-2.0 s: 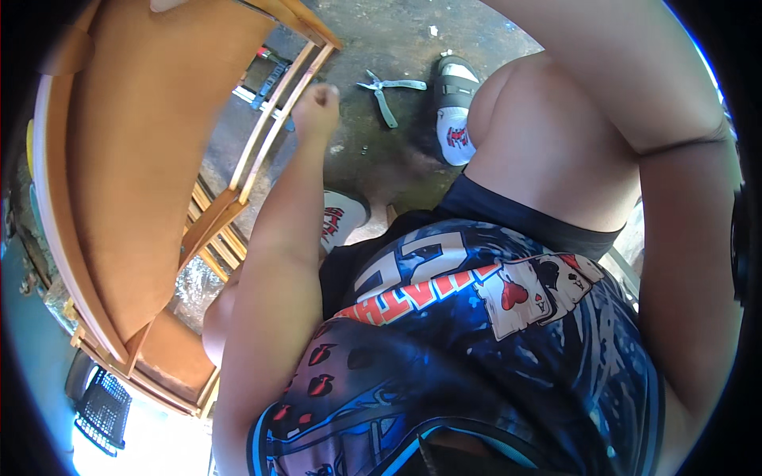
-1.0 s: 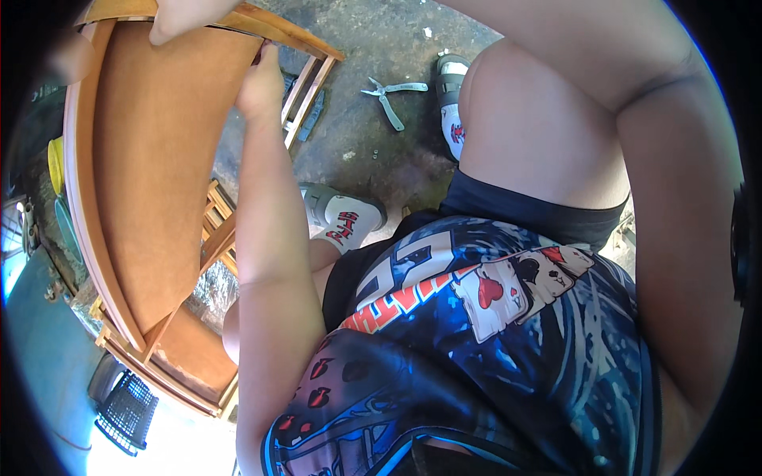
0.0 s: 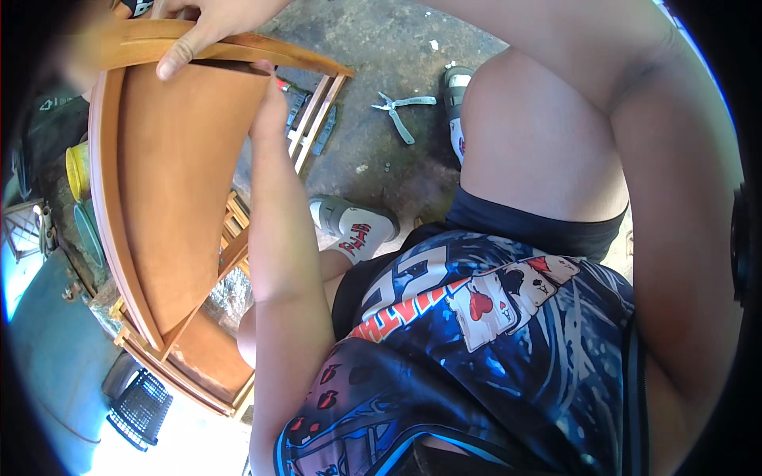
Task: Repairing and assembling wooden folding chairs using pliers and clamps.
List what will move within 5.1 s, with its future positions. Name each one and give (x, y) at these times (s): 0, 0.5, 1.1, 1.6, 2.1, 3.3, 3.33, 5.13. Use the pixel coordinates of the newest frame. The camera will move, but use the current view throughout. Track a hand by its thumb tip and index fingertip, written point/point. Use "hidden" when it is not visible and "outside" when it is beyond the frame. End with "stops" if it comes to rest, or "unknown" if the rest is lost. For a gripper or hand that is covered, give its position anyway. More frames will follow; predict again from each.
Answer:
wooden folding chair with tan leather seat: (196, 167) (202, 184) (219, 189) (187, 214) (148, 135) (211, 126) (214, 124) hidden
left hand: (271, 57)/(249, 58) (242, 43)/(196, 39) (271, 55)/(228, 50) (197, 110)/(169, 64) (138, 151)/(163, 109) (323, 58)/(313, 52) (323, 56)/(312, 50) unknown
right hand: (169, 74)/(174, 17) (104, 35)/(152, 28) (87, 63)/(113, 65) (63, 100)/(101, 62) unknown

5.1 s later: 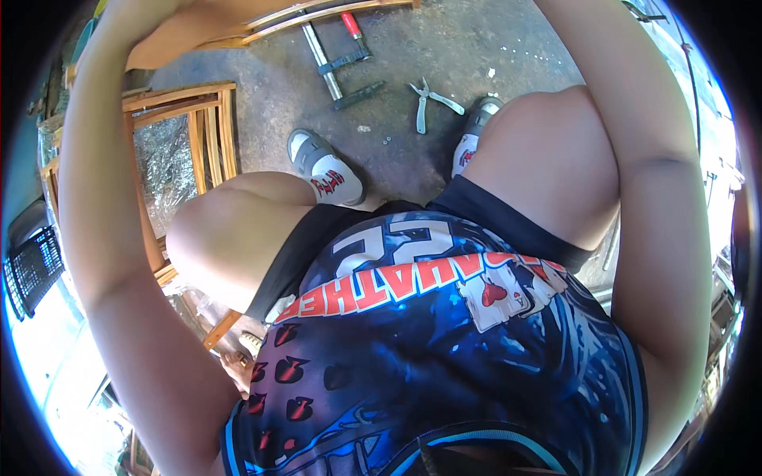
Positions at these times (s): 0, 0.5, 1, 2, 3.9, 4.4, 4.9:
wooden folding chair with tan leather seat: hidden hidden (190, 88) (166, 129) (208, 112) (258, 77) (207, 105)

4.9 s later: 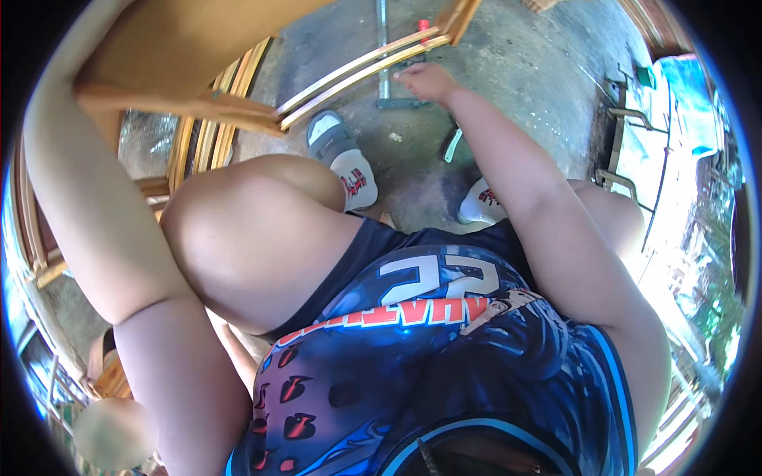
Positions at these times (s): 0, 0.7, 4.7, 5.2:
wooden folding chair with tan leather seat: (260, 34) (154, 57) (293, 1) outside
right hand: (390, 78)/(396, 81) (407, 86)/(414, 83) outside (426, 19)/outside

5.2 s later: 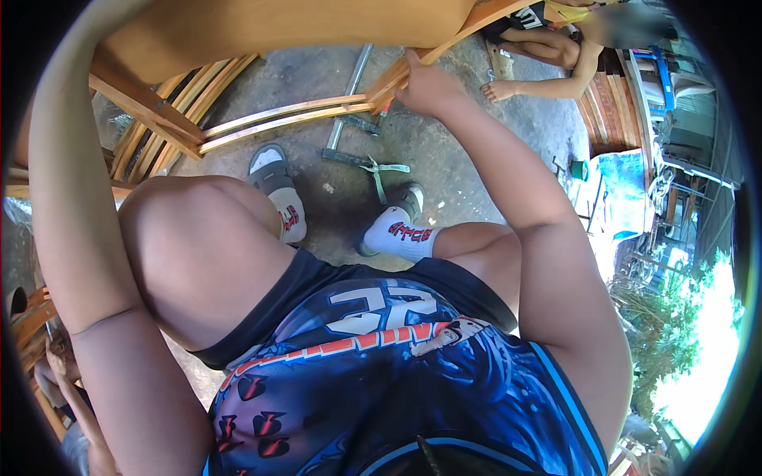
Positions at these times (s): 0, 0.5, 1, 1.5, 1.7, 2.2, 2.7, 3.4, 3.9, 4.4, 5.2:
wooden folding chair with tan leather seat: (304, 30) (298, 33) (266, 28) (336, 49) (297, 66) outside (152, 466) hidden hidden hidden hidden
right hand: (400, 90)/(411, 50) (394, 98)/(406, 57) (442, 173)/(437, 146) (459, 147)/(456, 117) (472, 147)/(471, 120) (482, 148)/(484, 126) (470, 141)/(470, 119) (478, 145)/(480, 125) (478, 151)/(481, 136) (476, 161)/(481, 151) (466, 155)/(472, 146)

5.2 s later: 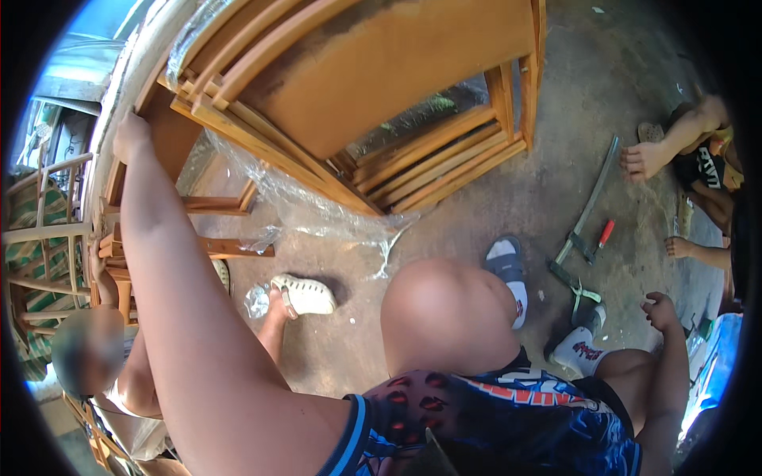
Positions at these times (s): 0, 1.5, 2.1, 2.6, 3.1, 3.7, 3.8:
wooden folding chair with tan leather seat: (387, 83) (390, 70) (412, 110) (419, 101) (416, 129) (487, 133) (492, 132)
silver multi-tool pliers: (581, 295) (581, 295) (612, 271) (599, 251) (629, 262) (683, 284) (687, 287)
left hand: (130, 114)/(132, 107) (328, 32)/outside (372, 49)/(321, 20) (359, 67)/(308, 37) (428, 84)/(363, 56) (421, 166)/(363, 119) (435, 170)/(373, 125)
right hand: (642, 306)/(647, 298) (645, 299)/(652, 276) (602, 278)/(608, 271) (592, 267)/(613, 249) (599, 283)/(603, 285) (686, 265)/(671, 256) (692, 265)/(674, 256)

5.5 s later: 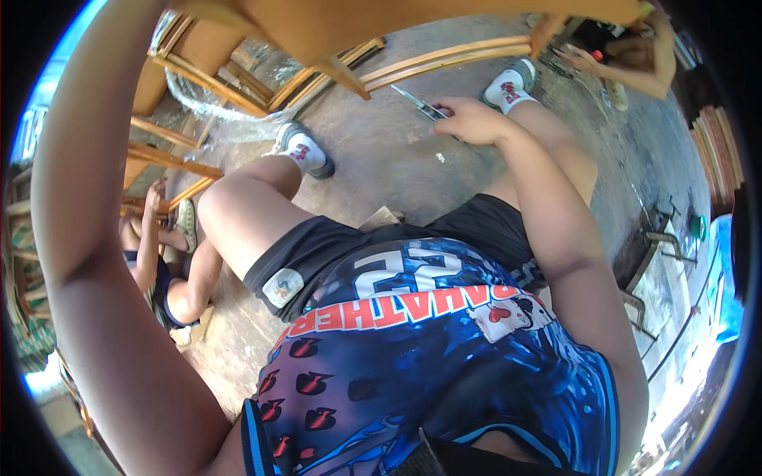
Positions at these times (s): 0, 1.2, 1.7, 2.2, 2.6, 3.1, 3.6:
wooden folding chair with tan leather seat: (393, 18) (293, 91) (296, 93) (298, 95) stops
silver multi-tool pliers: (426, 108) (343, 156) (349, 158) (355, 163) (344, 158) stops
left hand: outside (262, 74)/(260, 46) unknown
right hand: (434, 129)/(432, 113) (338, 166)/(347, 161) (336, 156)/(352, 167) (351, 171)/(349, 160) (345, 171)/(361, 171) (348, 162)/(358, 169) (358, 165)/(370, 171)

